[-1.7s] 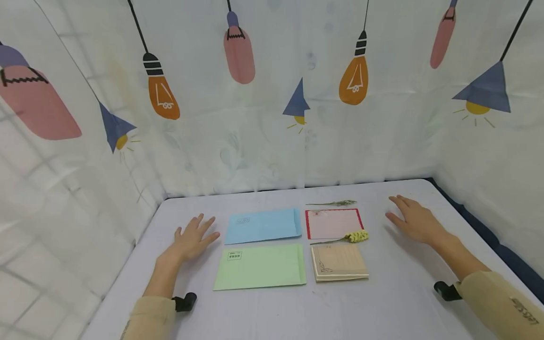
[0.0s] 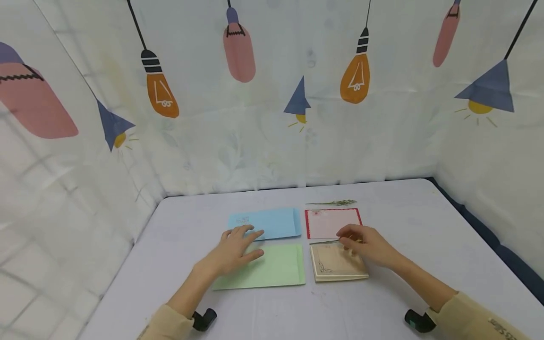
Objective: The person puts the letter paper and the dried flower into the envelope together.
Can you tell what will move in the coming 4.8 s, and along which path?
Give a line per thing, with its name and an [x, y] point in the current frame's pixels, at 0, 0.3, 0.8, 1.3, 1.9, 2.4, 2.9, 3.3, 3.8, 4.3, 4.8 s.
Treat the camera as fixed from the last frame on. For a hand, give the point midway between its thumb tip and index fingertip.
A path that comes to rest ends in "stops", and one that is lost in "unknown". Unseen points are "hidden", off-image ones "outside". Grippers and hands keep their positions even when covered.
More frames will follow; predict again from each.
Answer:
left hand: [254, 246] [266, 254] [276, 262] [278, 270] unknown
right hand: [332, 243] [323, 249] [310, 254] [299, 258] [294, 264] [291, 262] [287, 264] [286, 264] [287, 263] [303, 252] [331, 251]

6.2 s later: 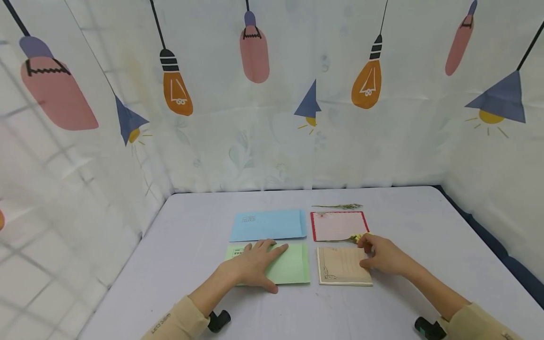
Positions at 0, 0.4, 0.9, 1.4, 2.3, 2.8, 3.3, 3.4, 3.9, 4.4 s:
beige folded letter paper: [344, 266] [344, 266] [342, 261] [334, 258] [320, 262] [313, 264] stops
right hand: [353, 260] [353, 259] [353, 250] [346, 249] [332, 251] [325, 253] [322, 256] [321, 255] [313, 254] [312, 254]

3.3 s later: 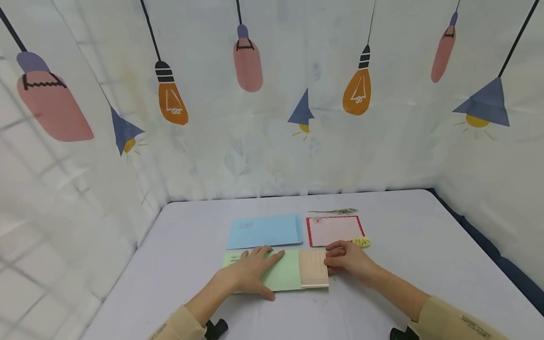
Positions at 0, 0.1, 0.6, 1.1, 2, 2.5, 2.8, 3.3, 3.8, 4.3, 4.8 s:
right hand: [318, 260] [317, 259] [309, 259] [308, 259] [299, 259] [296, 260] [301, 261] [321, 263] [341, 257] [354, 248] [360, 240]

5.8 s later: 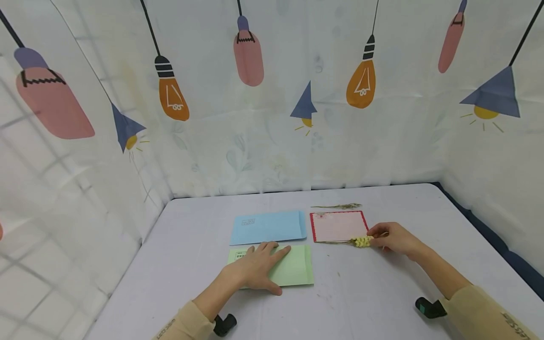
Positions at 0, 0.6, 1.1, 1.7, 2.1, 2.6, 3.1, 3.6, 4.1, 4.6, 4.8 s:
yellow dried flower: [356, 242] [355, 239] [354, 237] [350, 246] [348, 248] [347, 250] [340, 252] [333, 254] [322, 254] [314, 257] [313, 259]
right hand: [364, 242] [364, 243] [363, 241] [360, 246] [358, 247] [356, 249] [350, 250] [342, 252] [331, 255] [324, 258] [320, 260]

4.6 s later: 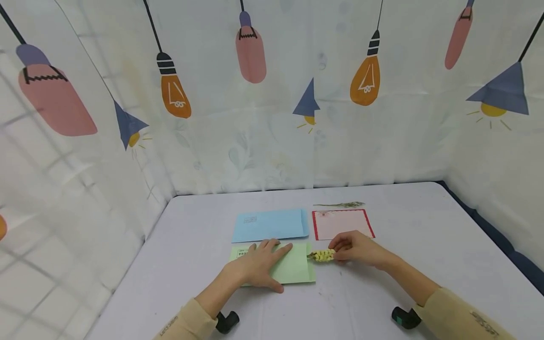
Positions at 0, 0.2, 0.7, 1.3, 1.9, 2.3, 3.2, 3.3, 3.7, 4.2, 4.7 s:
right hand: [325, 257] [322, 258] [313, 260] [305, 263] [301, 262] [300, 259] [308, 255] [310, 252] [309, 238] [302, 221] [297, 220]

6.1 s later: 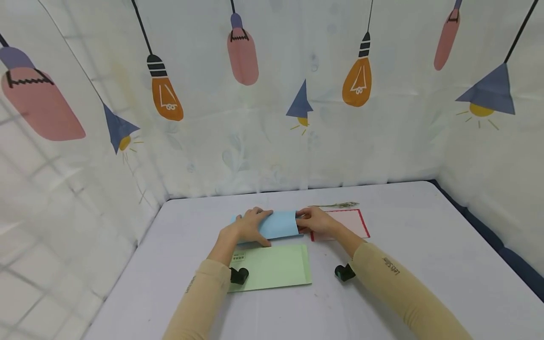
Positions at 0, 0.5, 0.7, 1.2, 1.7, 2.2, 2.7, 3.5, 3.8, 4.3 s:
right hand: [288, 220] [289, 224] [293, 223] [314, 220] [332, 219] [347, 215] [353, 215] stops

